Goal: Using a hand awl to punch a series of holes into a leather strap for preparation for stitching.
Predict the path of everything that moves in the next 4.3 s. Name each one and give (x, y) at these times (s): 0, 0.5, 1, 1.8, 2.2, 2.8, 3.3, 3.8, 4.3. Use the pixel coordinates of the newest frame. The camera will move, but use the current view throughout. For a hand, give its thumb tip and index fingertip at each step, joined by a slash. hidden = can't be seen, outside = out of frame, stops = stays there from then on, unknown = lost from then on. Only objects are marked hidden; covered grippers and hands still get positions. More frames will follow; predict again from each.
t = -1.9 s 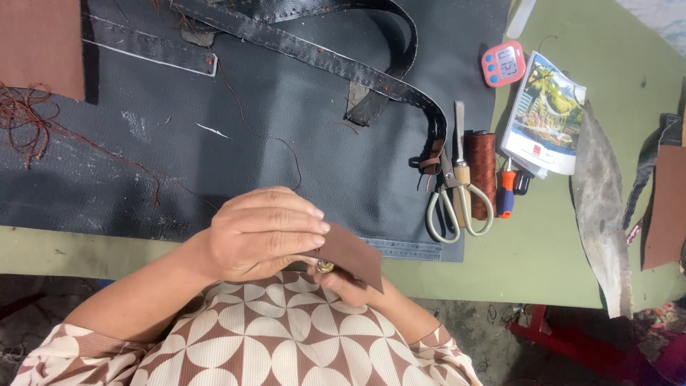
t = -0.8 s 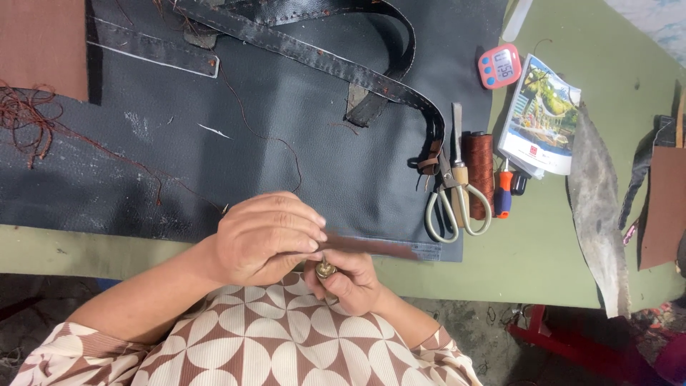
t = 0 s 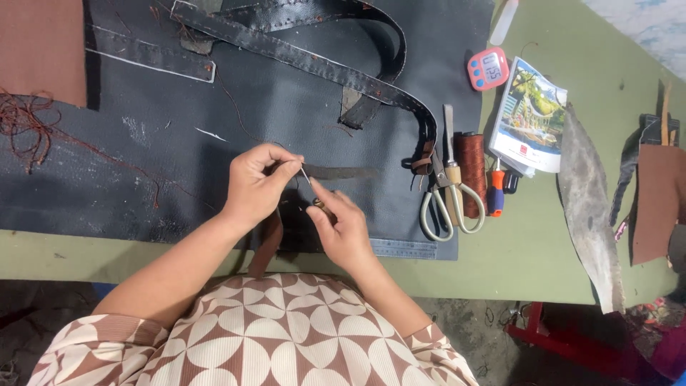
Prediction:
wooden-handled awl: (318, 202) (315, 197) (315, 204) (308, 221) (323, 205) (328, 203) (334, 176) (334, 174) (361, 201)
length of reddish-brown thread: hidden hidden hidden (299, 178) (301, 179) hidden hidden (314, 170) (325, 185)
left hand: (297, 159)/(298, 159) (293, 157)/(293, 159) (294, 155)/(297, 158) (287, 145)/(290, 152) (289, 166)/(292, 146) (292, 162)/(298, 158) (296, 164)/(301, 157) (295, 159)/(299, 164) (289, 155)/(292, 161)
right hand: (313, 208)/(314, 183) (308, 203)/(310, 177) (311, 208)/(306, 185) (307, 217)/(298, 194) (318, 209)/(317, 185) (318, 210)/(320, 186) (313, 174)/(320, 167) (312, 169)/(315, 172) (348, 206)/(341, 154)

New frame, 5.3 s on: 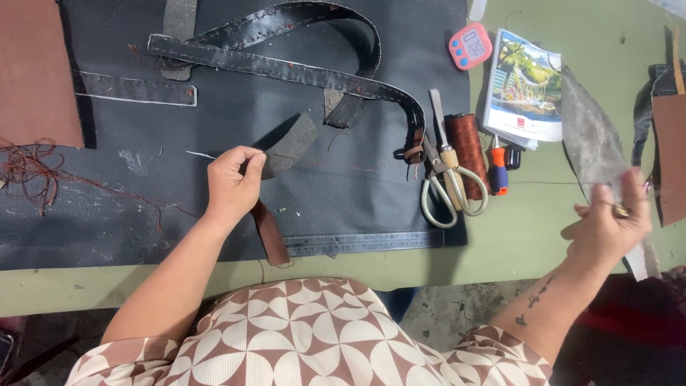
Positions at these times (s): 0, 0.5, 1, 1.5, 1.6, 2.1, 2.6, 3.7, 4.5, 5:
wooden-handled awl: (620, 210) (542, 199) (302, 205) (310, 196) (313, 196) (362, 187) (412, 172) (309, 206) (306, 198) (306, 199)
brown leather strap: (264, 168) (264, 167) (250, 177) (280, 190) (285, 191) (307, 175) (316, 165) (306, 160) stops
length of reddish-brown thread: (397, 178) (372, 176) stops
left hand: (260, 157)/(264, 165) (258, 157)/(259, 152) (239, 150)/(248, 142) (259, 166)/(267, 147) (261, 167)/(271, 149) (286, 173)/(292, 172) (290, 172)/(288, 161) (274, 165)/(279, 160) (270, 175)/(278, 167) (270, 177)/(280, 168)
right hand: (591, 184)/(618, 169) (509, 185)/(542, 167) (273, 220)/(284, 167) (286, 205)/(293, 202) (291, 207)/(295, 202) (362, 159)/(348, 146) (423, 167)/(410, 150) (313, 215)/(308, 188) (313, 203)/(301, 184) (313, 204)/(301, 186)

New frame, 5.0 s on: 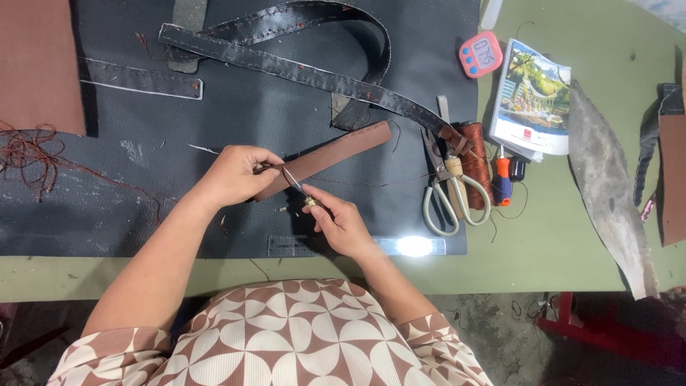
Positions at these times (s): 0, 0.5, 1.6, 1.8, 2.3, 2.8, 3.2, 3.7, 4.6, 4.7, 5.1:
wooden-handled awl: (309, 200) (309, 202) (304, 204) (304, 201) (297, 197) (292, 194) (293, 197) stops
left hand: (275, 177)/(284, 169) (274, 178)/(283, 169) (281, 166)/(281, 171) (283, 165)/(277, 174) (281, 159)/(274, 168) stops
right hand: (316, 207)/(305, 187) (315, 208)/(304, 188) (310, 206)/(297, 185) (305, 206)/(296, 181) (300, 200)/(289, 179) (293, 200)/(284, 176) (294, 203)/(286, 181) (298, 200)/(287, 178) stops

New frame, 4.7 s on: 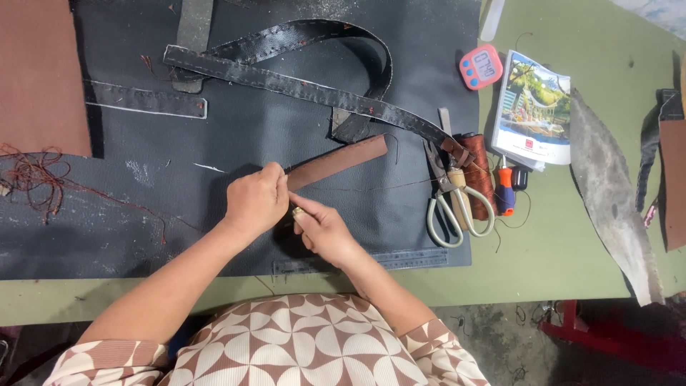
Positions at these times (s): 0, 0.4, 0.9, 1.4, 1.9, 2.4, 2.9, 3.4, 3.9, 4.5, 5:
wooden-handled awl: (298, 214) (299, 218) (297, 215) (295, 212) (304, 209) (312, 207) (309, 205) (308, 206) (299, 201) (292, 198) (290, 194)
brown leather strap: (304, 175) (303, 174) (304, 174) (303, 174) (299, 169) (306, 174) (311, 168) (312, 171) (306, 167) (302, 159) (300, 160)
left hand: (282, 180)/(276, 185) (282, 180)/(276, 185) (282, 179)/(275, 185) (282, 179)/(276, 185) (289, 188)/(281, 165) (236, 171)/(241, 167) (288, 176)/(289, 161) (294, 167)/(291, 168) (283, 160)/(279, 168) stops
right hand: (299, 214)/(289, 193) (301, 214)/(289, 192) (299, 213)/(288, 191) (294, 215)/(286, 192) (308, 214)/(302, 191) (311, 215)/(309, 194) (306, 214)/(306, 186) (304, 216)/(304, 186) (299, 208)/(291, 181) (290, 200)/(282, 177) (289, 198)/(282, 174)

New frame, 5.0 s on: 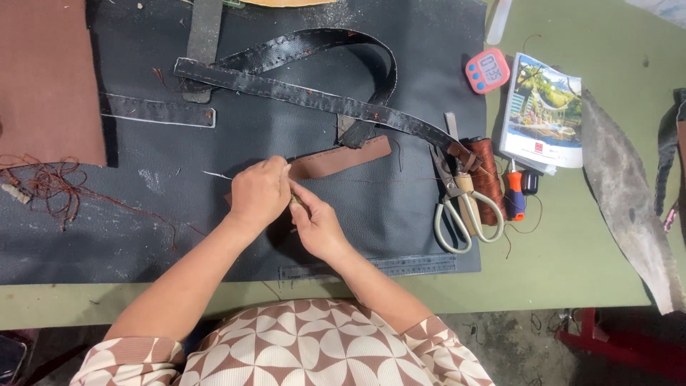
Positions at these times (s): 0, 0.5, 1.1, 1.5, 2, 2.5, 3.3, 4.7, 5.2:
wooden-handled awl: (296, 200) (316, 218) (321, 218) (329, 221) (329, 217) (333, 213) (317, 215) (314, 211) (319, 207)
brown leather strap: (305, 167) (308, 193) (313, 192) (322, 192) (321, 189) (322, 181) (302, 185) (307, 182) (309, 172)
length of reddish-brown thread: (384, 180) (384, 180) (384, 180) (384, 180) (360, 202) (259, 197) (190, 218) stops
left hand: (286, 168)/(281, 175) (280, 196)/(280, 195) (299, 217)/(293, 208) (301, 203)/(316, 186) (283, 206)/(281, 215) (116, 242)/(124, 238) (289, 194)/(298, 188) (276, 176)/(284, 161) (304, 181)/(297, 159)
right hand: (295, 205)/(287, 181) (313, 222)/(309, 207) (321, 223)/(317, 211) (336, 222)/(321, 216) (332, 219)/(322, 211) (336, 216)/(328, 209) (316, 220)/(313, 205) (308, 215)/(314, 200) (312, 212)/(317, 199)

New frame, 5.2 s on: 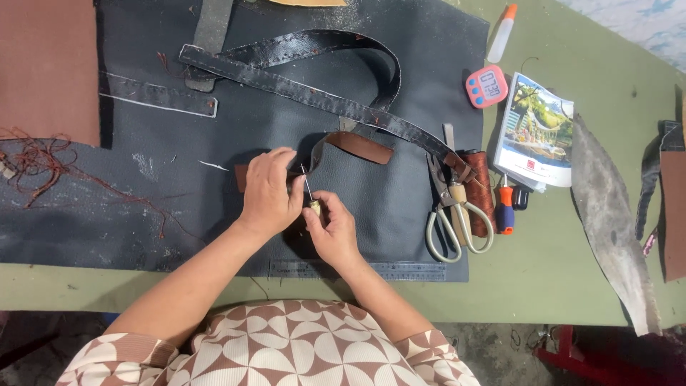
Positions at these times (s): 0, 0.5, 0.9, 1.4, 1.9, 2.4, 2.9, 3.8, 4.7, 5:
wooden-handled awl: (314, 206) (317, 206) (316, 206) (321, 210) (324, 223) (327, 226) (323, 222) (320, 213) (357, 229) (311, 195)
brown leather strap: (308, 169) (308, 171) (312, 179) (313, 183) (313, 193) (315, 201) (315, 196) (313, 186) (304, 177) (300, 172)
length of reddish-brown thread: (182, 206) (182, 206) (182, 206) (182, 206) (182, 206) (182, 206) (182, 206) (182, 206) (288, 186) (285, 184)
left hand: (302, 178)/(296, 155) (301, 178)/(300, 173) (298, 170)/(297, 175) (298, 174)/(298, 179) (299, 181)/(299, 186) (299, 185)/(298, 190) (297, 189)/(298, 189) (294, 174)/(298, 180) (280, 165)/(288, 169) (282, 172)/(288, 176)
right hand: (307, 210)/(312, 197) (314, 206)/(310, 195) (309, 211)/(310, 191) (316, 217)/(317, 196) (318, 232)/(316, 211) (321, 235)/(321, 215) (323, 225)/(317, 216) (317, 220)/(315, 195) (339, 232)/(338, 222) (280, 202)/(297, 189)

